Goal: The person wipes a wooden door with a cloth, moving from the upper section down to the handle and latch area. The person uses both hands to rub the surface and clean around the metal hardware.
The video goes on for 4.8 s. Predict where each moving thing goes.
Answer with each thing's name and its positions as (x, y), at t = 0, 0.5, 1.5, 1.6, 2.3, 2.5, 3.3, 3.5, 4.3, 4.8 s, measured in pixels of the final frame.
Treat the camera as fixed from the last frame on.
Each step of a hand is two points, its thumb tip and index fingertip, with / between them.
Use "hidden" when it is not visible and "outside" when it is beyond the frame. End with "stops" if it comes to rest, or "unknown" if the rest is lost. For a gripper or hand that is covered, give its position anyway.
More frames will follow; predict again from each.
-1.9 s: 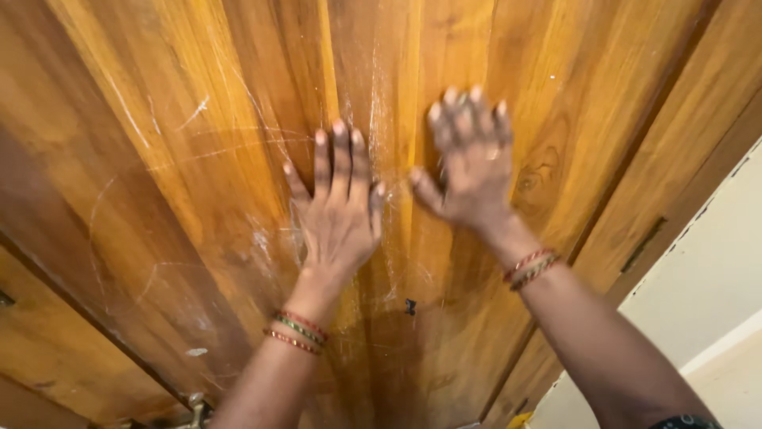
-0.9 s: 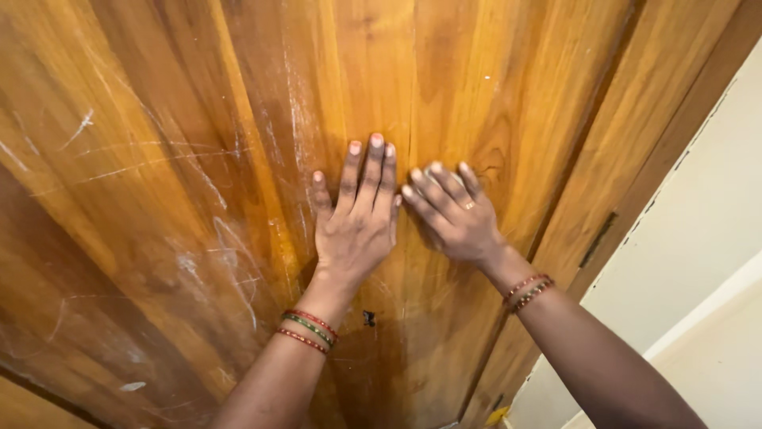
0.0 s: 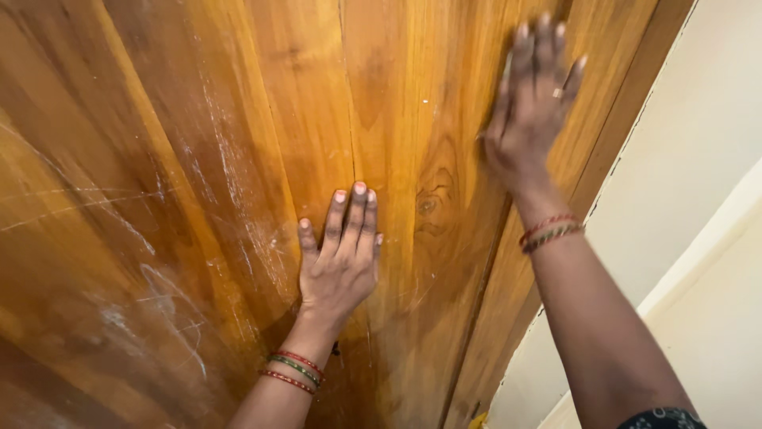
beige cleaning cloth: (512, 64) (479, 219) (592, 72) (576, 122) (583, 156) (572, 182) (544, 264) (550, 228) (502, 218) (471, 280)
left hand: (377, 234)/(368, 191) (398, 236)/(394, 197) (416, 245)/(415, 208) (416, 246)/(416, 209) (423, 245)/(422, 208) (424, 243)/(422, 205) (421, 245)/(425, 214) (421, 248)/(427, 216) (423, 244)/(426, 211) (431, 243)/(427, 207)
right hand: (512, 75)/(528, 28) (490, 222)/(480, 197) (578, 88)/(612, 47) (562, 133)/(598, 100) (570, 166)/(599, 142) (563, 188)/(585, 167) (543, 273)/(556, 252) (550, 250)/(565, 217) (501, 246)/(519, 210) (459, 298)/(488, 265)

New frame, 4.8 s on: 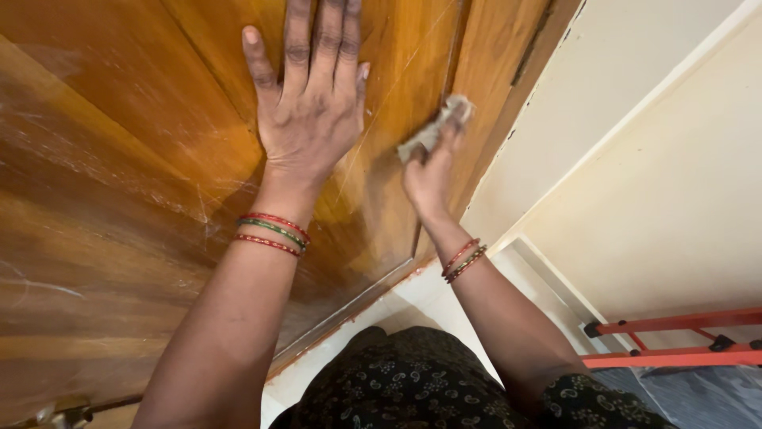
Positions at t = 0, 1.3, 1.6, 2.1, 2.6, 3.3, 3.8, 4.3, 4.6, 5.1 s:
beige cleaning cloth: (436, 127) (397, 66) (314, 218) (259, 72) (250, 258) (195, 312) (51, 301) (2, 341) outside (62, 416)
left hand: (362, 70)/(347, 4) (336, 206)/(347, 165) (201, 179)/(143, 143) (265, 260)/(247, 226) (106, 263)/(12, 252) (42, 337)/outside (179, 345)/(140, 308) (119, 400)/(75, 367) outside outside
right hand: (422, 152)/(456, 105) (402, 128)/(393, 64) (335, 235)/(294, 223) (299, 139)/(252, 103) (276, 272)/(227, 275) (213, 331)/(160, 335) (97, 326)/(21, 319) (5, 363)/outside outside (90, 423)/outside

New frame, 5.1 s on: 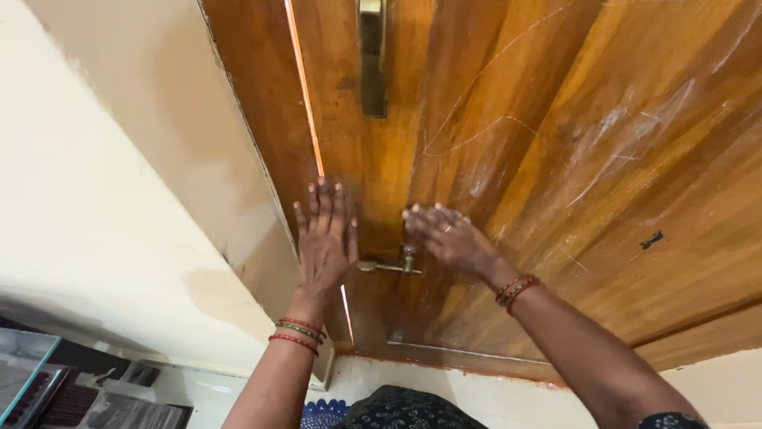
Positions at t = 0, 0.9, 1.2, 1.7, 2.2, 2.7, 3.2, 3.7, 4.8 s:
beige cleaning cloth: (426, 219) (363, 217) (350, 146) (309, 204) (307, 225) (326, 246) (410, 278) (405, 255) (502, 317)
left hand: (350, 221)/(336, 185) (322, 238)/(302, 202) (319, 242)/(300, 208) (320, 272)/(302, 238) (315, 286)/(298, 254) (322, 295)/(312, 259) (361, 292)/(357, 257) (373, 291)/(374, 255) (394, 291)/(389, 248)
right hand: (427, 236)/(405, 221) (376, 230)/(350, 225) (350, 177)/(334, 169) (330, 218)/(301, 206) (320, 245)/(307, 226) (339, 272)/(320, 247) (410, 312)/(408, 297) (404, 283)/(392, 256) (497, 340)/(496, 316)

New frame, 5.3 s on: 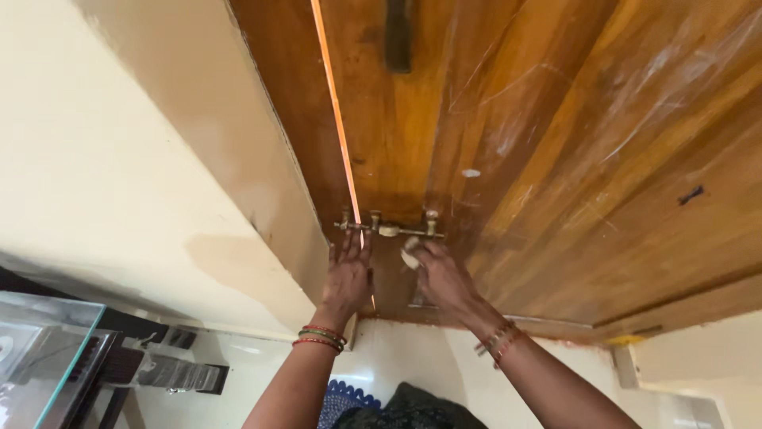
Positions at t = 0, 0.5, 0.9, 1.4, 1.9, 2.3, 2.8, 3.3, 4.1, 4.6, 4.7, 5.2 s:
beige cleaning cloth: (412, 251) (407, 247) (409, 254) (398, 248) (396, 273) (393, 288) (384, 229) (391, 231) (401, 242) (326, 230) (341, 232) (370, 224)
brass sliding latch bolt: (388, 230) (388, 230) (388, 230) (387, 244) (382, 235) (378, 231) (366, 228) stops
left hand: (371, 271)/(366, 231) (338, 282)/(340, 239) (371, 290)/(366, 261) (374, 265)/(378, 261) (374, 256)/(373, 236) (377, 223)/(382, 207) (334, 249)/(337, 222) (319, 260)/(328, 223) (316, 258)/(324, 220) (291, 303)/(296, 260) (292, 302)/(297, 259) (333, 262)/(345, 225)
right hand: (424, 273)/(409, 251) (414, 269)/(398, 248) (413, 276)/(395, 257) (407, 260)/(393, 237) (402, 288)/(394, 268) (400, 301)/(395, 280) (384, 246)/(376, 231) (385, 261)/(370, 236) (376, 266)/(375, 256) (325, 257)/(313, 233) (334, 259)/(326, 235) (371, 251)/(364, 229)

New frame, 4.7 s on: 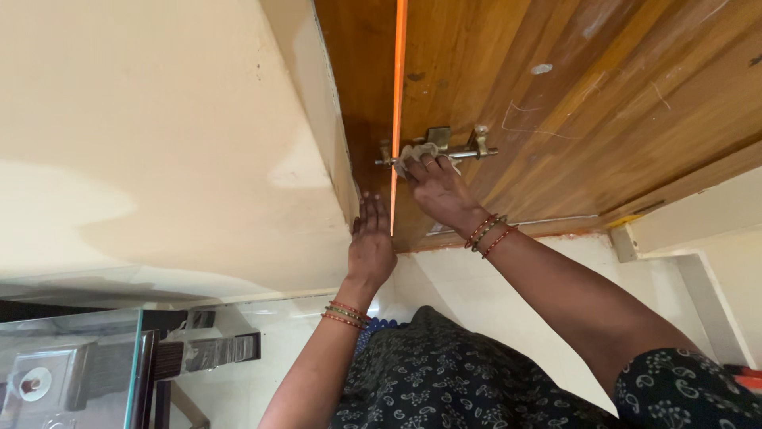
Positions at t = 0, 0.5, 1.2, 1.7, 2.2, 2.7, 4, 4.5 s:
beige cleaning cloth: (420, 157) (451, 141) (495, 133) (507, 157) (417, 211) (441, 178) (504, 127) (521, 51)
left hand: (380, 241)/(375, 197) (412, 192)/(419, 150) (416, 198)/(423, 148) (415, 196)/(424, 150) (405, 193)/(424, 153) (402, 199)/(423, 155) stops
right hand: (418, 187)/(405, 164) (457, 168)/(444, 148) (500, 162)/(490, 131) (509, 167)/(506, 150) (419, 197)/(414, 193) (445, 191)/(438, 169) (503, 125)/(512, 111) (502, 94)/(516, 42)

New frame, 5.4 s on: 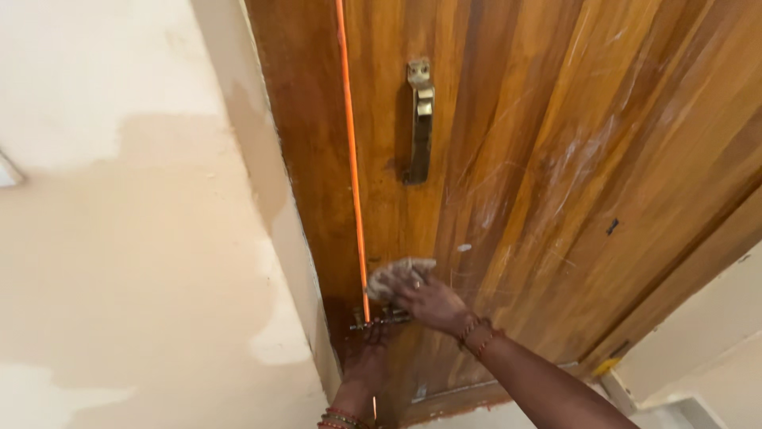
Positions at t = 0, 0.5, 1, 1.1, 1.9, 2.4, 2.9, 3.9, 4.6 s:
beige cleaning cloth: (398, 276) (343, 192) (343, 154) (354, 193) (421, 83) (434, 82) (434, 180) (465, 236) outside
left hand: (378, 367)/(382, 324) (391, 348)/(386, 310) (381, 305)/(355, 261) (374, 291)/(343, 245) (403, 229)/(391, 159) (392, 215)/(392, 159) (386, 222)/(389, 158) (404, 189)/(383, 117) (381, 112)/(372, 29)
right hand: (411, 299)/(376, 284) (351, 229)/(324, 196) (355, 189)/(330, 146) (372, 220)/(344, 187) (447, 117)/(426, 66) (456, 123)/(432, 88) (445, 217)/(418, 195) (461, 240)/(451, 221) (414, 2)/outside

